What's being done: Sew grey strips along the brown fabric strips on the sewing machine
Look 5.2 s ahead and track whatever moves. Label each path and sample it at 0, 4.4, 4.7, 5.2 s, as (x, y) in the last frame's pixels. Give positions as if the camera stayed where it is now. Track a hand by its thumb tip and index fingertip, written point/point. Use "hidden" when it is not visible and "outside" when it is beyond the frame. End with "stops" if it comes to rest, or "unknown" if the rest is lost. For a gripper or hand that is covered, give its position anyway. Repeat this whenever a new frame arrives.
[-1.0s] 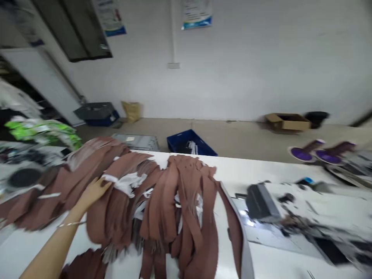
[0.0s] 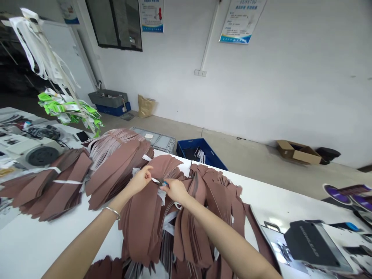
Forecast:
blue thread snips: (161, 183) outside stops
grey fabric strip: (272, 246) hidden (254, 243) (264, 264)
brown fabric strip: (262, 242) hidden (243, 219) (245, 235)
right hand: (161, 187)/(162, 184) outside unknown

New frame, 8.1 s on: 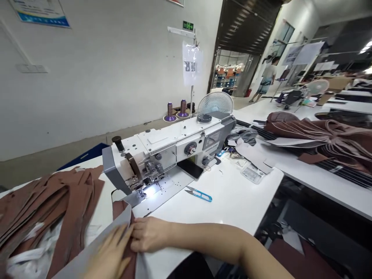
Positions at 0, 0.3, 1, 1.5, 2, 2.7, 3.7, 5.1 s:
grey fabric strip: (96, 248) (88, 270) (84, 273) (80, 275) (97, 271) (111, 253) (106, 258) (109, 252)
brown fabric strip: (129, 252) (131, 262) (135, 260) (138, 258) (151, 254) (154, 248) (153, 250) (148, 251)
left hand: (114, 252)/(125, 229) (122, 242)/(126, 222) unknown

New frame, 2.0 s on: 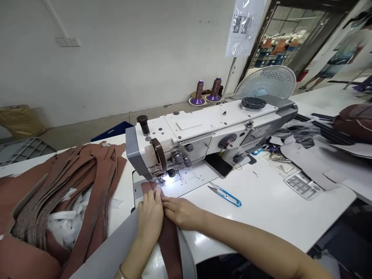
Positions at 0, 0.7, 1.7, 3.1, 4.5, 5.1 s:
grey fabric strip: (119, 244) (131, 232) (127, 236) (130, 229) (143, 228) (137, 218)
brown fabric strip: (169, 244) (172, 238) (172, 241) (166, 240) (157, 238) (154, 248)
left hand: (154, 201)/(157, 190) (160, 192)/(162, 185) (161, 192)/(163, 187) (159, 195)/(162, 186) (147, 209)/(159, 193) (157, 203)/(160, 192)
right hand: (165, 214)/(164, 213) (169, 208)/(168, 210) (168, 208)/(166, 208) (167, 209)/(165, 205) (168, 215)/(166, 211) (166, 213)/(164, 207)

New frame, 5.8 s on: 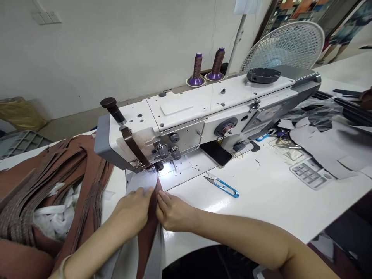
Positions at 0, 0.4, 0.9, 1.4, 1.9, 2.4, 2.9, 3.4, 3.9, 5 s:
grey fabric strip: (131, 236) (134, 209) (140, 205) (140, 196) (142, 194) (143, 189) (145, 186) (146, 183) (147, 181) (146, 175)
brown fabric strip: (148, 236) (143, 248) (149, 238) (149, 240) (156, 239) (168, 238) (167, 235) (161, 225) (156, 222) (158, 183)
left hand: (135, 205)/(149, 187) (147, 203)/(153, 187) (154, 196)/(156, 182) (154, 197)/(157, 184) (153, 198)/(156, 183) (154, 197)/(157, 183) (154, 198)/(158, 185) (154, 195)/(158, 184) (153, 194)/(157, 187) (151, 185)/(157, 184)
right hand: (158, 210)/(158, 207) (158, 206)/(155, 200) (159, 202)/(156, 198) (158, 206)/(156, 201) (157, 205)/(154, 199) (158, 203)/(155, 198) (158, 202)/(157, 200) (159, 199)/(155, 195) stops

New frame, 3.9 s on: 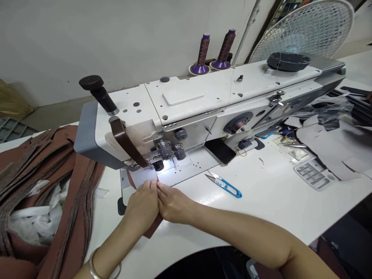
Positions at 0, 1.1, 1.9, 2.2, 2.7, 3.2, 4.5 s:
grey fabric strip: (144, 179) (143, 173) (148, 172) (149, 172) (149, 173) (149, 172) (111, 140)
brown fabric strip: (154, 225) (156, 182) (156, 179) (155, 177) (153, 174) (153, 172) (120, 149)
left hand: (151, 193)/(155, 185) (148, 183)/(155, 182) (148, 182)/(154, 183) (149, 179)/(154, 179) (147, 177)/(152, 177) stops
right hand: (157, 199)/(153, 193) (158, 200)/(153, 193) (156, 201)/(151, 194) (154, 197)/(150, 191) (150, 192)/(146, 183) (149, 193)/(145, 185) (150, 193)/(144, 188)

